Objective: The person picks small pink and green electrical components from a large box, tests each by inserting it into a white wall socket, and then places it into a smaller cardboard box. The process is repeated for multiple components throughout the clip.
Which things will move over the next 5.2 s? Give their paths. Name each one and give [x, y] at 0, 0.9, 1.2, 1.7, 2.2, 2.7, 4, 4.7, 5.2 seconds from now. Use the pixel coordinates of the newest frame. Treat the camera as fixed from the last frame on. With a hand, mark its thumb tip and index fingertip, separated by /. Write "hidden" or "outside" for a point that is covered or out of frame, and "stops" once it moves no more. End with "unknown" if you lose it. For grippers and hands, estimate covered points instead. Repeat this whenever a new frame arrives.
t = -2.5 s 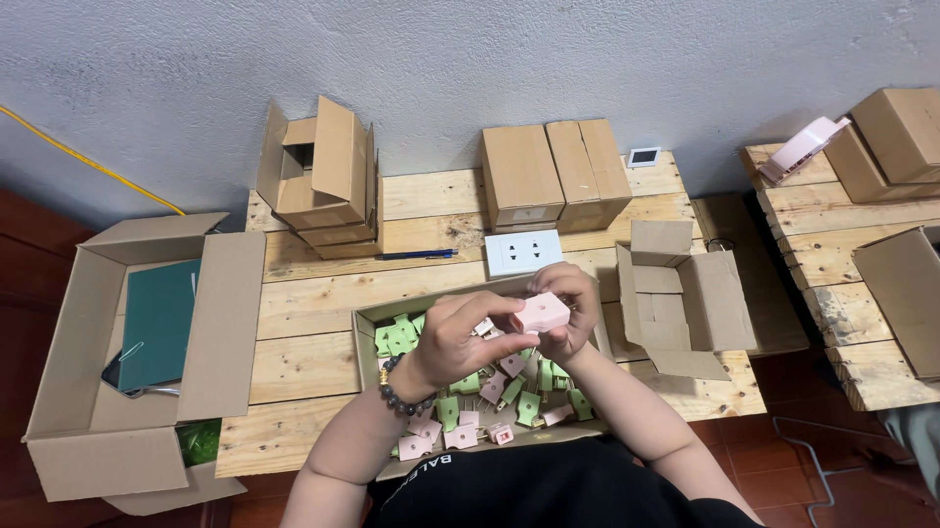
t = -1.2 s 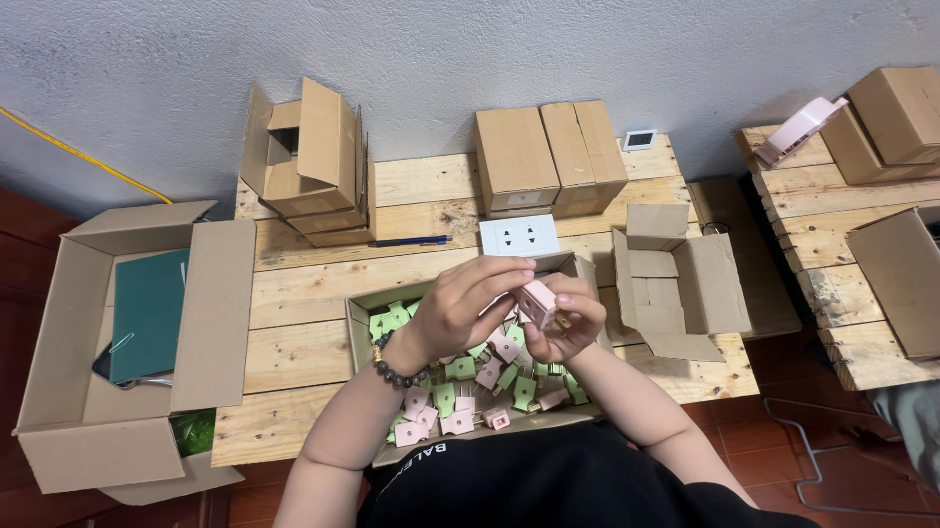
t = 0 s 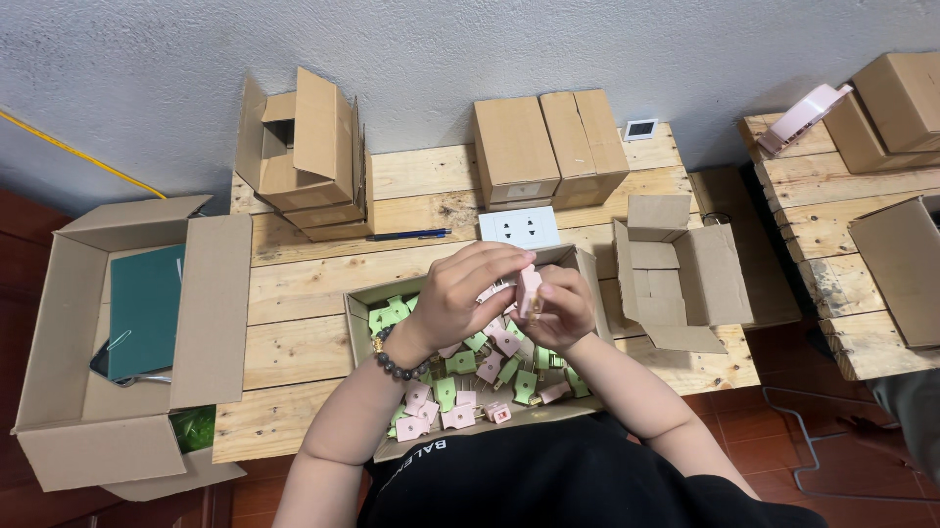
left hand: [523, 285]/[533, 261] [530, 312]/[527, 269] [528, 312]/[520, 280] [519, 305]/[516, 264] [524, 303]/[509, 260] [525, 308]/[513, 267] [514, 298]/[514, 278] [521, 305]/[494, 269] [523, 303]/[491, 274]
right hand: [513, 311]/[543, 290] [540, 313]/[551, 267] [532, 319]/[519, 262] [529, 299]/[547, 249] [542, 295]/[545, 262] [553, 301]/[549, 270] [525, 283]/[518, 250] [536, 303]/[528, 274] [545, 302]/[538, 278]

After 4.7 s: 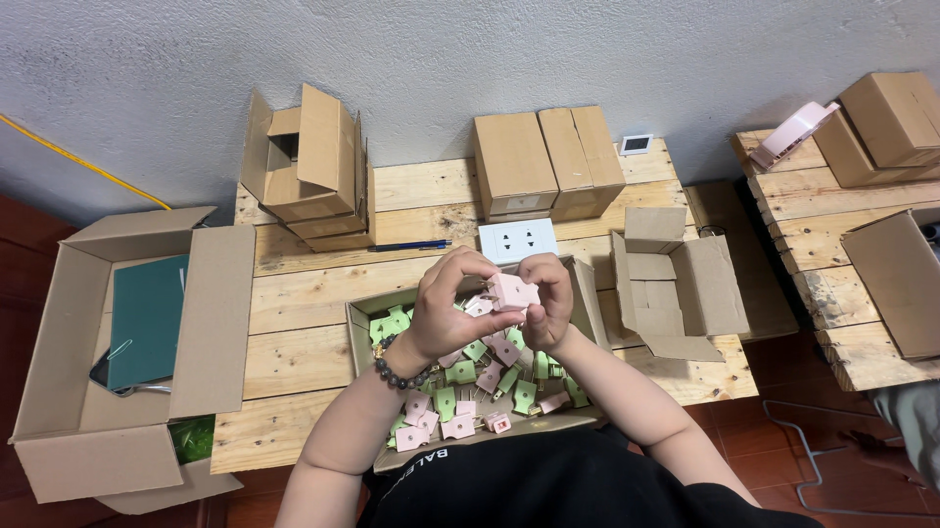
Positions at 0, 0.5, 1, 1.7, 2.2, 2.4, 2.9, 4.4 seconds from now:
pink two-pin plug: [513, 292] [517, 289] [526, 289] [535, 300] [530, 312] [513, 305] [521, 299] [530, 293]
left hand: [520, 311]/[494, 276] [523, 310]/[491, 281] [524, 306]/[514, 275] [528, 319]/[521, 282] [543, 336]/[513, 300] [527, 324]/[507, 291] [525, 310]/[521, 279] [517, 305]/[510, 261]
right hand: [535, 310]/[527, 282] [544, 309]/[537, 286] [546, 301]/[552, 277] [548, 312]/[552, 287] [551, 325]/[548, 292] [555, 307]/[556, 271] [517, 321]/[528, 283] [545, 317]/[559, 279]

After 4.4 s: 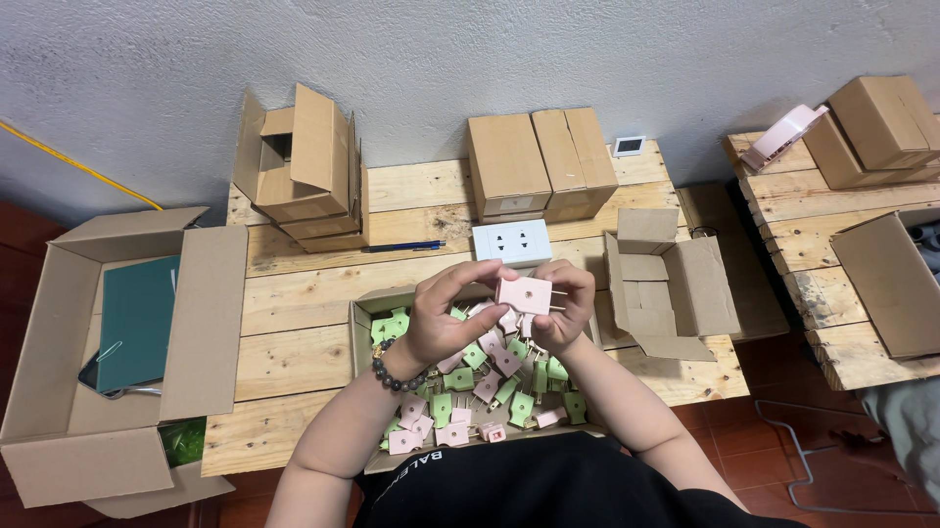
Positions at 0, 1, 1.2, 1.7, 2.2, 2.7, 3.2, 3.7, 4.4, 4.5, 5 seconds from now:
left hand: [512, 306]/[504, 262] [512, 306]/[506, 284] [517, 311]/[501, 295] [519, 307]/[516, 274] [500, 281]/[516, 254] [512, 295]/[516, 283] [507, 288]/[518, 252] [511, 297]/[513, 264] [516, 308]/[514, 284] [520, 312]/[508, 284] [515, 311]/[498, 294]
right hand: [540, 318]/[553, 280] [535, 326]/[534, 283] [550, 317]/[530, 302] [535, 317]/[536, 272] [517, 302]/[542, 266] [527, 318]/[542, 281] [515, 299]/[546, 277] [523, 301]/[532, 256] [536, 312]/[511, 264] [539, 319]/[510, 280] [538, 305]/[514, 295]

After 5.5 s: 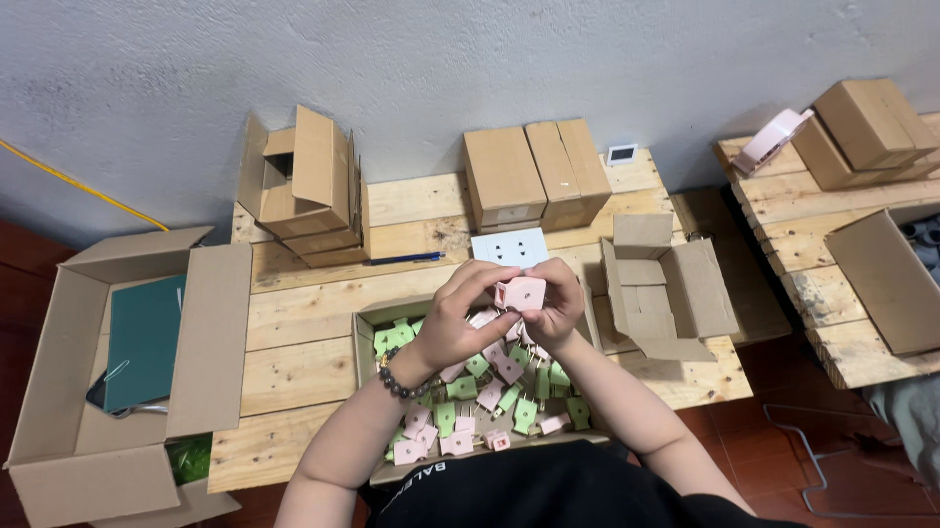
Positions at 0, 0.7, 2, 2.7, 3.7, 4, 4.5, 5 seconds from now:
pink two-pin plug: [521, 293] [513, 282] hidden hidden hidden [528, 227] [512, 230] [492, 235]
white wall socket: [508, 248] [508, 248] [501, 242] [500, 252] [500, 251] [496, 254] stops
left hand: [518, 312]/[517, 271] [512, 296]/[518, 264] [489, 236]/[488, 231] [484, 251]/[484, 241] [512, 229]/[518, 225] [511, 237]/[512, 234] [508, 255]/[504, 239] [489, 247]/[491, 216]
right hand: [525, 318]/[530, 269] [512, 300]/[518, 292] [516, 254]/[529, 241] [521, 250]/[527, 245] [519, 264]/[527, 236] [528, 255]/[527, 249] [533, 244]/[527, 248] [510, 227]/[500, 216]

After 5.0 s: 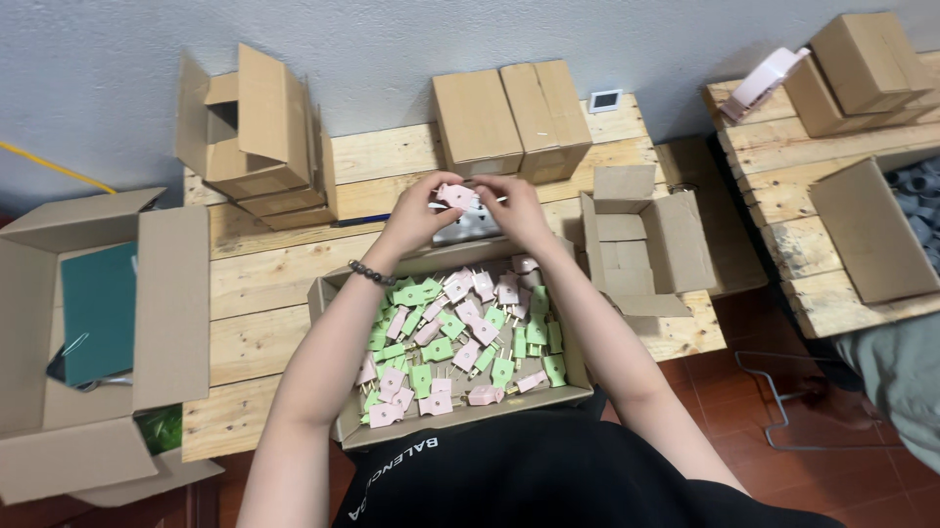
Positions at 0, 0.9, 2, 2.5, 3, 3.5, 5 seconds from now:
pink two-pin plug: [458, 197] [607, 226] [589, 221] stops
pink two-pin plug: hidden hidden hidden hidden [483, 268] [493, 245] [479, 237]
left hand: [460, 210]/[461, 176] [457, 223]/[464, 191] [468, 223]/[477, 208] [472, 221]/[482, 208] [463, 271]/[477, 234] [479, 260]/[477, 220] [455, 238]/[462, 208]
right hand: [482, 187]/[471, 176] [610, 234]/[614, 232] [509, 246]/[507, 229] [463, 290]/[464, 285] [485, 295]/[510, 247] [501, 268]/[516, 224] [481, 257]/[512, 232]

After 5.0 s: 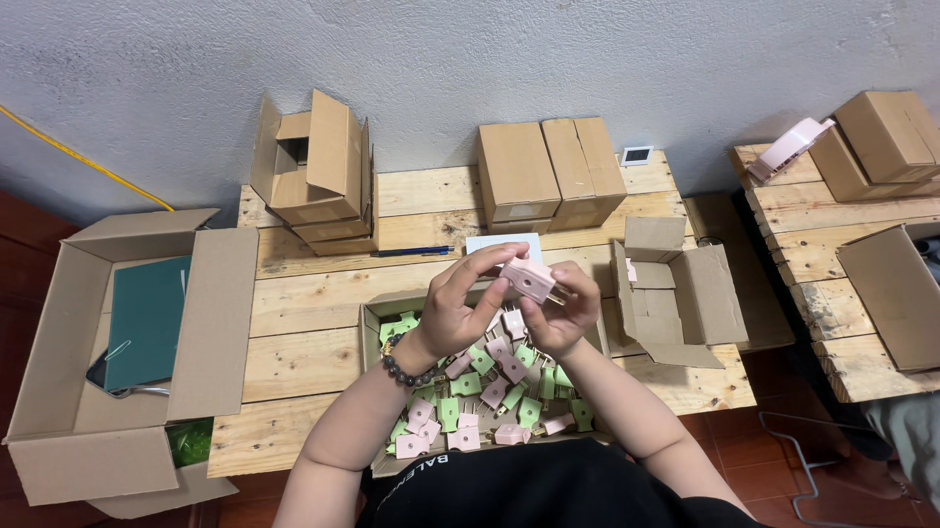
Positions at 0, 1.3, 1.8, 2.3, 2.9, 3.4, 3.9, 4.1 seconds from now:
left hand: [509, 279]/[518, 251] [524, 301]/[511, 264] [528, 296]/[520, 259] [521, 306]/[507, 268] [515, 282]/[521, 250] [517, 293]/[501, 252] [521, 295]/[508, 252] [517, 289]/[510, 253]
right hand: [524, 297]/[556, 275] [531, 293]/[543, 256] [540, 292]/[547, 243] [538, 301]/[538, 275] [511, 306]/[527, 283] [549, 281]/[547, 256] [548, 286]/[546, 263] [543, 277]/[538, 247]

